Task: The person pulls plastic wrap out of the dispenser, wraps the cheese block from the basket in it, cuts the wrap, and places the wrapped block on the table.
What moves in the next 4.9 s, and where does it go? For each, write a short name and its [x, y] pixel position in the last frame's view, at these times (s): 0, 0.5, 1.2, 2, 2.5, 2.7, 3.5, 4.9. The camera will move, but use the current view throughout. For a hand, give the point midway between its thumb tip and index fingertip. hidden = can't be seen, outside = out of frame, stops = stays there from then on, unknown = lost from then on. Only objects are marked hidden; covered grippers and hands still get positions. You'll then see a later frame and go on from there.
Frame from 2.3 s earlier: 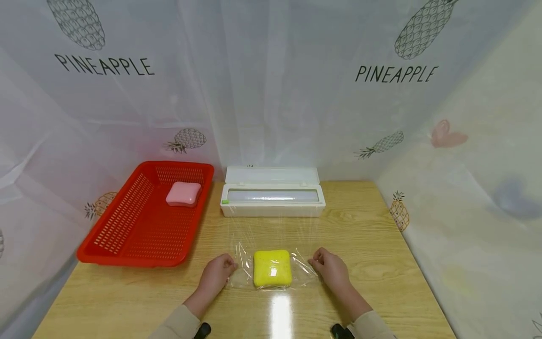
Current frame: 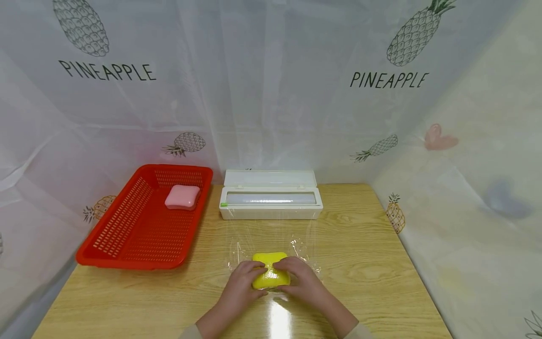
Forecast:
yellow cheese block: [271, 270] [271, 270] [271, 269] [272, 263] [271, 256] [271, 253] [271, 242] [269, 236]
clear plastic wrap sheet: [272, 256] [271, 256] [272, 255] [274, 249] [274, 244] [274, 242] [272, 238] [271, 232]
left hand: [268, 286] [269, 285] [267, 288] [264, 270] [264, 261] [264, 256] [265, 246] [264, 228]
right hand: [276, 283] [272, 285] [272, 279] [274, 265] [276, 264] [276, 258] [276, 245] [272, 230]

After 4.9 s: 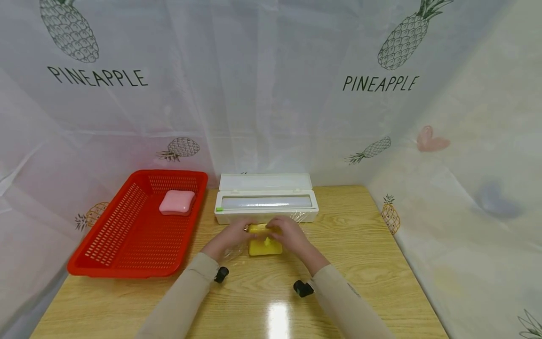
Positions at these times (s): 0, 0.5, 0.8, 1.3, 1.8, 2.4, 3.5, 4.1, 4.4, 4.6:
clear plastic wrap sheet: [265, 238] [263, 237] [263, 235] [245, 228] stops
left hand: [260, 232] [257, 231] [256, 229] [251, 226] [239, 217] [225, 211] [219, 211] stops
right hand: [268, 234] [267, 230] [267, 229] [266, 228] [257, 218] [237, 211] [218, 211] [219, 212] stops

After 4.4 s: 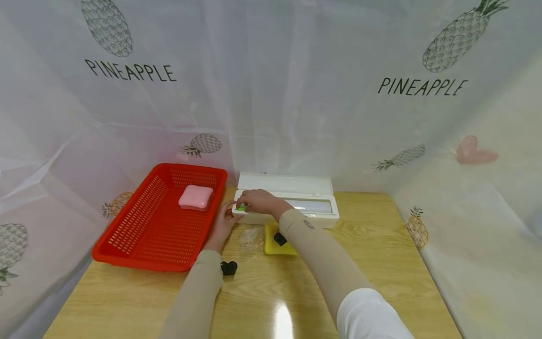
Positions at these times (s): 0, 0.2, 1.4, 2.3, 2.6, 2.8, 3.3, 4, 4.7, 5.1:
green cutter slider: [241, 208] [242, 208] [257, 210] [273, 210] [279, 210] [283, 211] [295, 211] [316, 211] [329, 212] [333, 212]
right hand: [240, 212] [241, 212] [257, 214] [272, 216] [278, 216] [282, 217] [294, 217] [316, 218] [330, 219] [336, 219]

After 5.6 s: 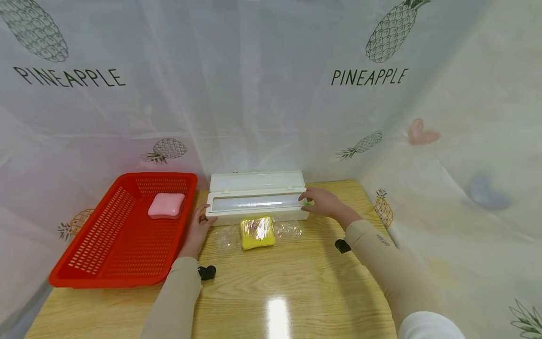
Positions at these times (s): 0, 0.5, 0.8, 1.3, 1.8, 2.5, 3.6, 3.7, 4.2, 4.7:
left hand: [211, 212] [210, 213] [210, 212] [210, 212] [210, 213] [213, 215] [214, 217] [214, 218] [216, 221] [229, 218]
right hand: [302, 209] [275, 214] [264, 218] [258, 219] [252, 219] [252, 216] [234, 219] stops

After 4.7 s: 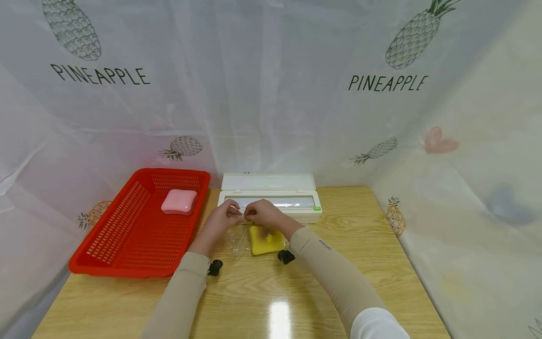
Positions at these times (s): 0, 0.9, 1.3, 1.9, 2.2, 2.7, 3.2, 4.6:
left hand: [241, 217] [239, 219] [239, 220] [240, 223] [241, 227] [239, 235] [243, 234] [258, 242]
right hand: [245, 220] [262, 223] [271, 225] [273, 227] [274, 227] [274, 231] [274, 235] [271, 241]

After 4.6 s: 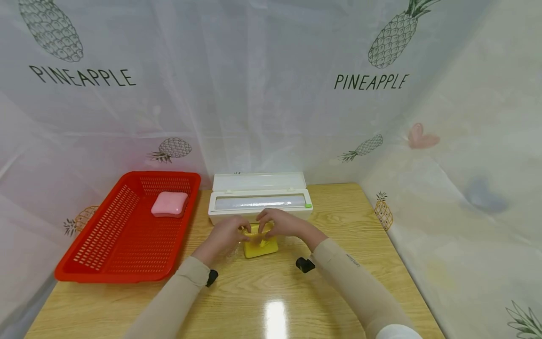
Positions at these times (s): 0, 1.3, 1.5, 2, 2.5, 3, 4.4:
clear plastic wrap sheet: [260, 241] [258, 236] [258, 235] [258, 244] [262, 255] stops
left hand: [250, 241] [242, 237] [246, 239] [252, 243] [256, 246] [249, 258] [245, 302]
right hand: [263, 239] [264, 236] [265, 237] [269, 240] [270, 254] [272, 252] [271, 249]

